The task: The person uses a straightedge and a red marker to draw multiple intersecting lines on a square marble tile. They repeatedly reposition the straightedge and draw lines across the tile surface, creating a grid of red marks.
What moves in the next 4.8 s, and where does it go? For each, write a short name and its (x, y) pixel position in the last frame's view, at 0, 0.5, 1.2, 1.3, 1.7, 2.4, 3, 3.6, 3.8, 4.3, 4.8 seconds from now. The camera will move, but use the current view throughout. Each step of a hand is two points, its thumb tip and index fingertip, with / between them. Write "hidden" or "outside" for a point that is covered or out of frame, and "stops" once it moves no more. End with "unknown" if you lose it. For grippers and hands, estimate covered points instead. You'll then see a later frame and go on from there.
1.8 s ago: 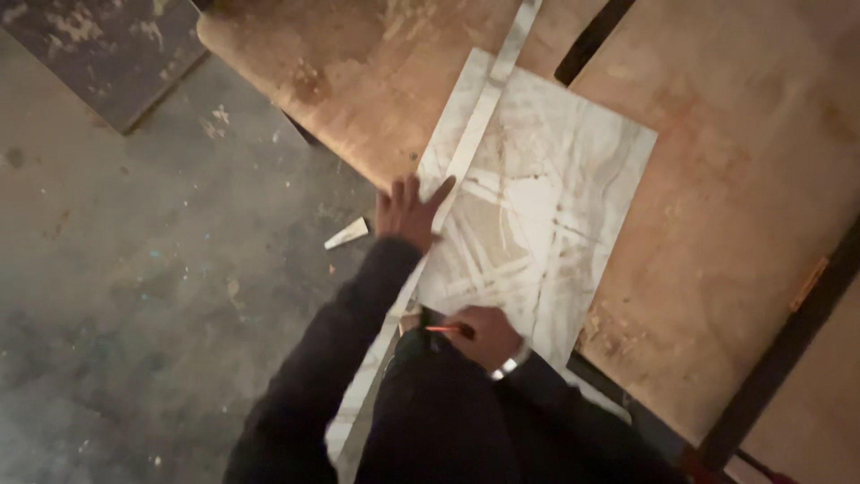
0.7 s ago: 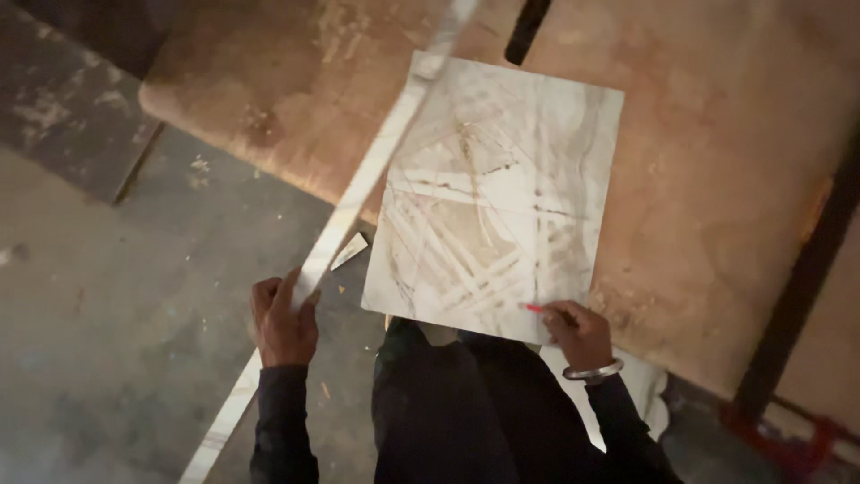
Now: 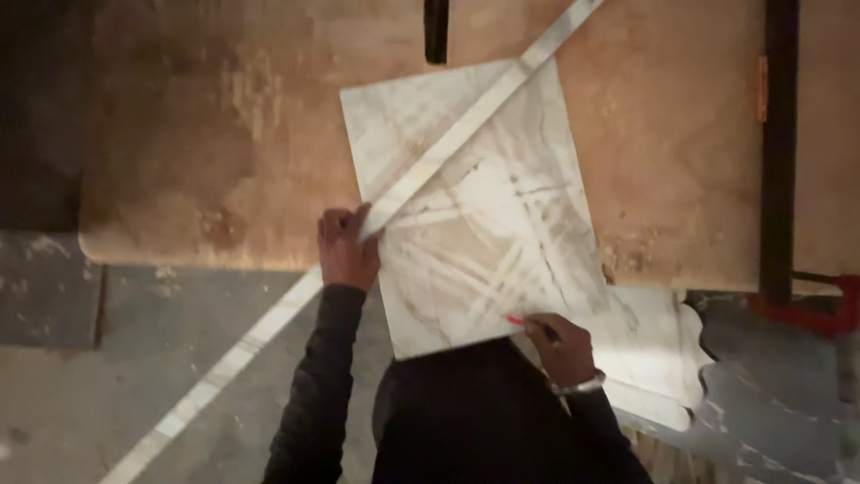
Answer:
long white marble-patterned straightedge strip: (365, 229) (377, 209) (420, 167) (420, 166) (424, 170) (418, 178) (407, 195) (412, 197) (415, 182) (361, 201) (309, 224)
red marker: (524, 321) (514, 288) (563, 72) (563, 71) (562, 78) (564, 70) (527, 97) (338, 335) (401, 328) (543, 321) (478, 337)
left hand: (375, 235)/(365, 207) (378, 235)/(385, 201) (420, 184)/(449, 145) (421, 187)/(451, 146) (420, 193)/(451, 153) (421, 186)/(448, 146) (419, 189)/(451, 147) (426, 186)/(455, 144) (435, 183)/(446, 146) (357, 221)/(343, 202) (313, 325)/(299, 309)
right hand: (528, 326)/(530, 317) (523, 292)/(522, 285) (562, 65)/(567, 64) (563, 65)/(567, 66) (563, 70)/(568, 70) (566, 62)/(569, 63) (515, 102)/(521, 104) (342, 339)/(345, 336) (409, 329)/(410, 326) (550, 329)/(546, 322) (488, 342)/(481, 331)

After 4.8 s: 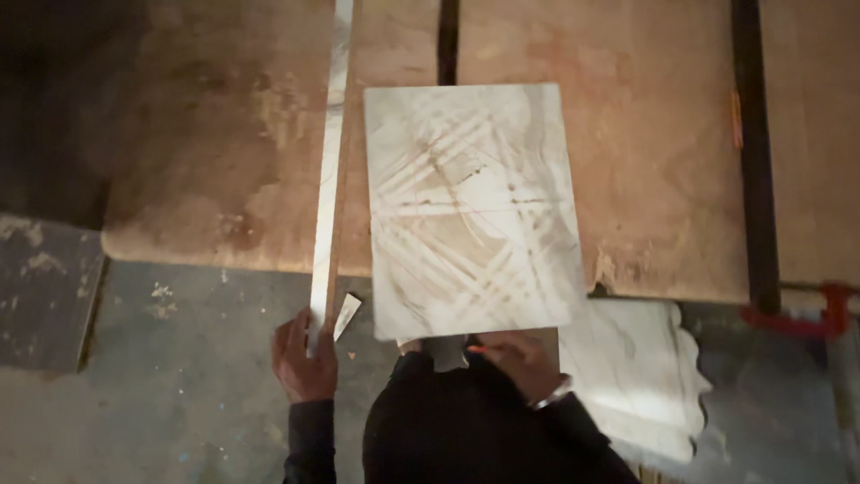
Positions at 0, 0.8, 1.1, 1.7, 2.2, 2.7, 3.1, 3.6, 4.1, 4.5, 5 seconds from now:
long white marble-patterned straightedge strip: (324, 229) (400, 259) (400, 248) (399, 239) stops
red marker: (481, 350) (536, 312) (541, 285) (461, 161) (402, 102) (394, 74) (395, 72) (391, 72) (386, 72) stops
left hand: (322, 327)/(308, 311) (424, 297)/(395, 281) (415, 276)/(396, 246) (418, 269)/(400, 243) (423, 277)/(404, 248) (423, 279)/(406, 249) stops
right hand: (492, 354)/(485, 344) (549, 311)/(534, 313) (554, 282)/(539, 287) (475, 158)/(469, 163) (409, 98)/(409, 101) (394, 70)/(395, 77) (394, 69)/(395, 73) (390, 69)/(393, 69) (384, 69)/(388, 70) (384, 69)/(386, 67) (379, 69)/(381, 67)

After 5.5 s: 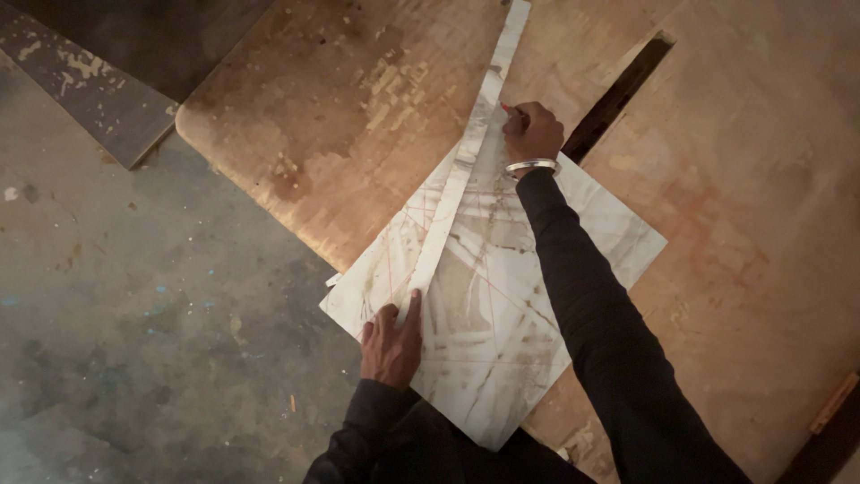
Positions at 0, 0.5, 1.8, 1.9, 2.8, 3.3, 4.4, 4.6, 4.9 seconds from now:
long white marble-patterned straightedge strip: (423, 274) (430, 259) (452, 200) (452, 203) (460, 191) (448, 197) (432, 237) (427, 237) (368, 261)
red marker: (509, 109) (509, 115) (507, 114) (507, 115) (511, 113) hidden (502, 422) (515, 409) (532, 395)
left hand: (413, 329)/(415, 294) (449, 262)/(423, 226) (471, 183)/(470, 142) (471, 183)/(470, 143) (472, 196)/(476, 162) (454, 184)/(467, 178) (413, 359)/(372, 325) (387, 401)/(365, 388) (346, 410)/(331, 405)
right hand: (513, 109)/(515, 108) (511, 113)/(516, 112) (515, 120)/(514, 119) (514, 121)/(513, 120) (510, 117)/(510, 114) (463, 233)/(464, 233) (511, 429)/(506, 415) (526, 417)/(521, 399) (545, 410)/(539, 389)

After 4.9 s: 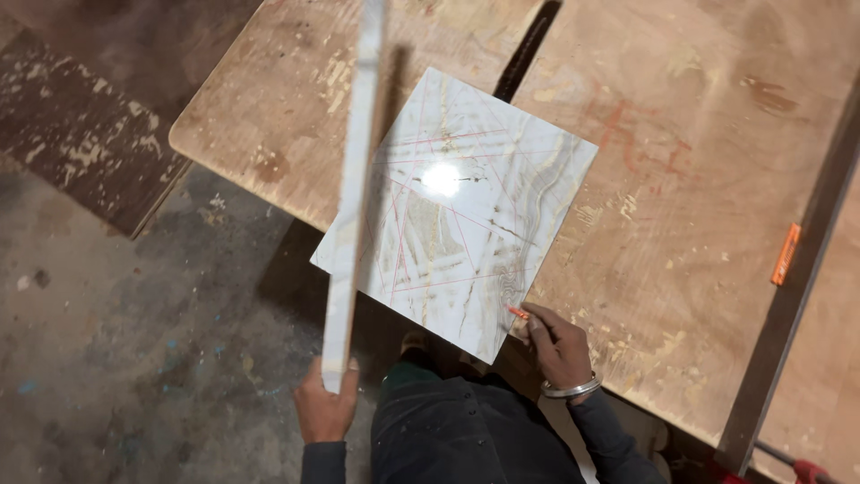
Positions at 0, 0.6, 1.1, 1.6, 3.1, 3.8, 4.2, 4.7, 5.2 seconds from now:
long white marble-patterned straightedge strip: (349, 222) (347, 232) (366, 269) (392, 237) (412, 224) (412, 228) (421, 233) (427, 231) (438, 237)
red marker: (521, 315) (521, 371) (502, 347) (524, 338) (453, 328) (420, 311) (340, 285) (366, 280) (566, 195)
left hand: (352, 359)/(339, 361) (326, 314)/(313, 304) (336, 308)/(315, 287) (327, 284)/(317, 255) (322, 271)/(323, 248) (328, 271)/(324, 242) (337, 267)/(330, 271) (332, 267)/(320, 274) (314, 280)/(305, 287)
right hand: (535, 323)/(527, 309) (533, 361)/(515, 379) (514, 344)/(507, 344) (537, 339)/(527, 336) (461, 327)/(457, 324) (417, 308)/(418, 306) (334, 285)/(342, 283) (361, 278)/(367, 280) (558, 190)/(569, 196)

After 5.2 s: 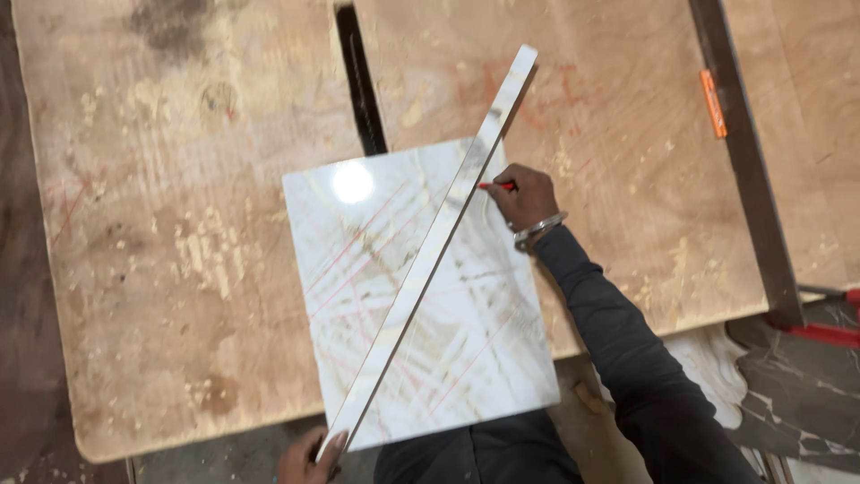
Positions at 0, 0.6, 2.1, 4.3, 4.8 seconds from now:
long white marble-patterned straightedge strip: (411, 292) (412, 294) (344, 275) hidden hidden
red marker: (497, 186) (510, 155) (572, 380) (676, 414) (675, 375)
square white marble tile: (419, 290) (419, 290) (425, 299) (698, 395) (691, 379)
left hand: (343, 432)/(339, 441) (340, 432)/(339, 447) (342, 415)/(326, 413) unknown
right hand: (486, 186)/(500, 184) (503, 154)/(512, 157) (534, 378)/(547, 375) (687, 418)/(682, 410) (682, 380)/(681, 375)

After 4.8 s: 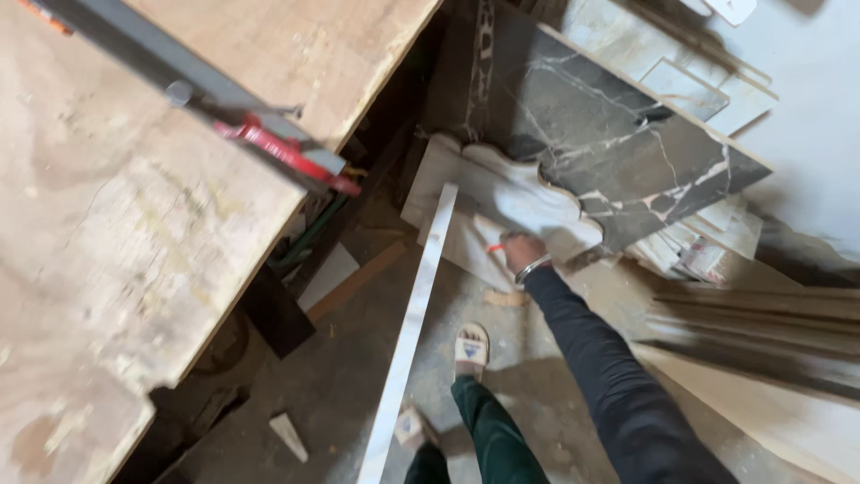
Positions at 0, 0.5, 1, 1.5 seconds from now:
long white marble-patterned straightedge strip: hidden hidden (356, 268) (160, 14)
red marker: (496, 247) (554, 377) outside (355, 43)
square white marble tile: (490, 249) (476, 259) stops
right hand: (503, 247)/(501, 242) (522, 381)/(518, 366) (388, 42)/(537, 74) (302, 58)/(307, 53)

